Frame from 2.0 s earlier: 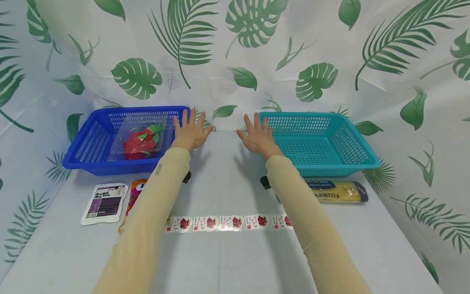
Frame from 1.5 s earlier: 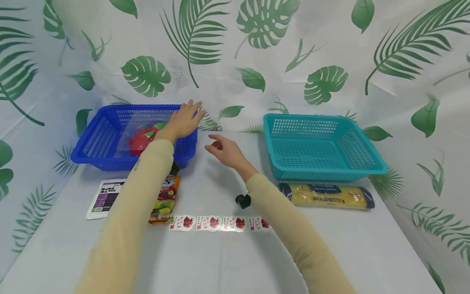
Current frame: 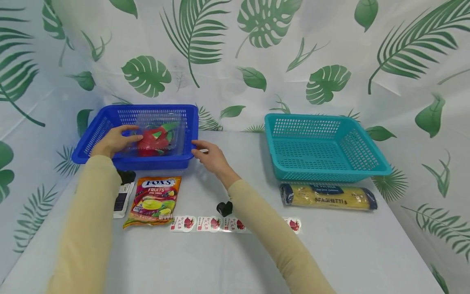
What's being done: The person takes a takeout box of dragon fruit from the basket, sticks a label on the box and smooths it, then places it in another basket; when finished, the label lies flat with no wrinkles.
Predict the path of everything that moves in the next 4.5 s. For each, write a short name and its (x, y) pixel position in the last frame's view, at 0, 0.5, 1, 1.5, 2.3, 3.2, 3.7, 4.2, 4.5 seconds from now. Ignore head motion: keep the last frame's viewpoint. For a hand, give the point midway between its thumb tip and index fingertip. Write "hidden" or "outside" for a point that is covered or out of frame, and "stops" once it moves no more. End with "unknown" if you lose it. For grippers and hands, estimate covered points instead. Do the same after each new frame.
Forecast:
clear plastic box of dragon fruit: (156, 137) (161, 137) (162, 137) (163, 134) (164, 116) (189, 111) (204, 114) (214, 123) (219, 127)
left hand: (149, 131) (157, 131) (158, 131) (157, 126) (154, 105) (179, 100) (194, 104) (205, 113) (210, 119)
right hand: (201, 145) (200, 146) (200, 146) (201, 145) (208, 140) (221, 109) (232, 109) (242, 115) (246, 120)

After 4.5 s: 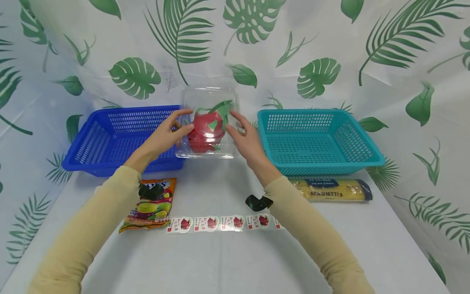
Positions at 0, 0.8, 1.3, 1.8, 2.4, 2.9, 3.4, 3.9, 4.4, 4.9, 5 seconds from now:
clear plastic box of dragon fruit: (209, 127) (216, 140) (219, 145) (222, 148) (223, 155) (223, 160) stops
left hand: (201, 119) (211, 134) (215, 139) (218, 143) (220, 150) (220, 155) stops
right hand: (237, 117) (243, 130) (246, 136) (249, 139) (249, 145) (250, 151) (250, 151) (254, 155) stops

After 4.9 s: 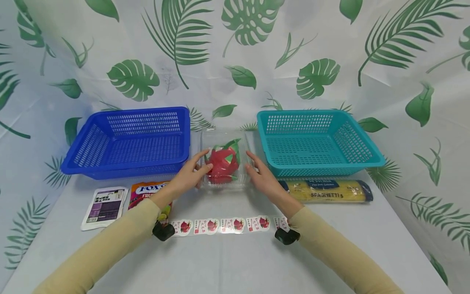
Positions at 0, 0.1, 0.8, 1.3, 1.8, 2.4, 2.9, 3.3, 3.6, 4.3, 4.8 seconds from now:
left hand: (219, 157) (219, 158) (219, 160) (219, 161) (219, 161) (213, 160) (214, 181) (255, 213) (268, 222) (277, 222) (277, 222)
right hand: (254, 158) (254, 158) (255, 162) (262, 168) (283, 190) (302, 208) (306, 213) (303, 217) (303, 219) stops

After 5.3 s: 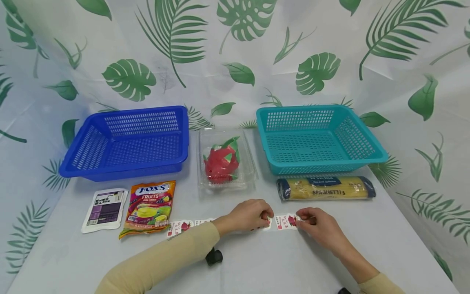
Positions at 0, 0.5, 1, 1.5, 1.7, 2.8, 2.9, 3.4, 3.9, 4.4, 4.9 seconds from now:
dragon fruit label sticker: (287, 221) (287, 222) (287, 222) (287, 222) (287, 222) (287, 222) (287, 222) (288, 220) (288, 216) (284, 196) (275, 177)
right hand: (304, 219) (304, 220) (303, 220) (303, 219) (303, 219) (300, 217) (301, 216) (300, 213) (298, 206) (300, 183) (288, 179)

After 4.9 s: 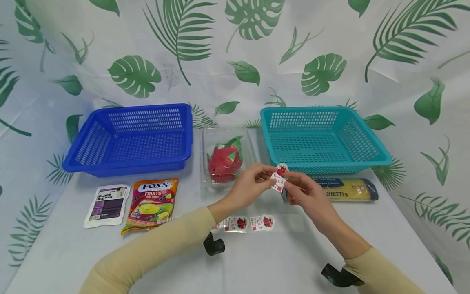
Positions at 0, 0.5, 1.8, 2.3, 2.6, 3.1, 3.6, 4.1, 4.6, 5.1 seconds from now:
dragon fruit label sticker: (279, 177) (277, 171) (257, 153) (244, 147) (236, 139) (228, 143) stops
left hand: (285, 176) (281, 172) (265, 152) (250, 143) (242, 140) (235, 143) stops
right hand: (292, 179) (285, 173) (267, 151) (255, 143) (248, 139) (240, 141) (240, 143) (240, 143) (240, 145) (240, 150)

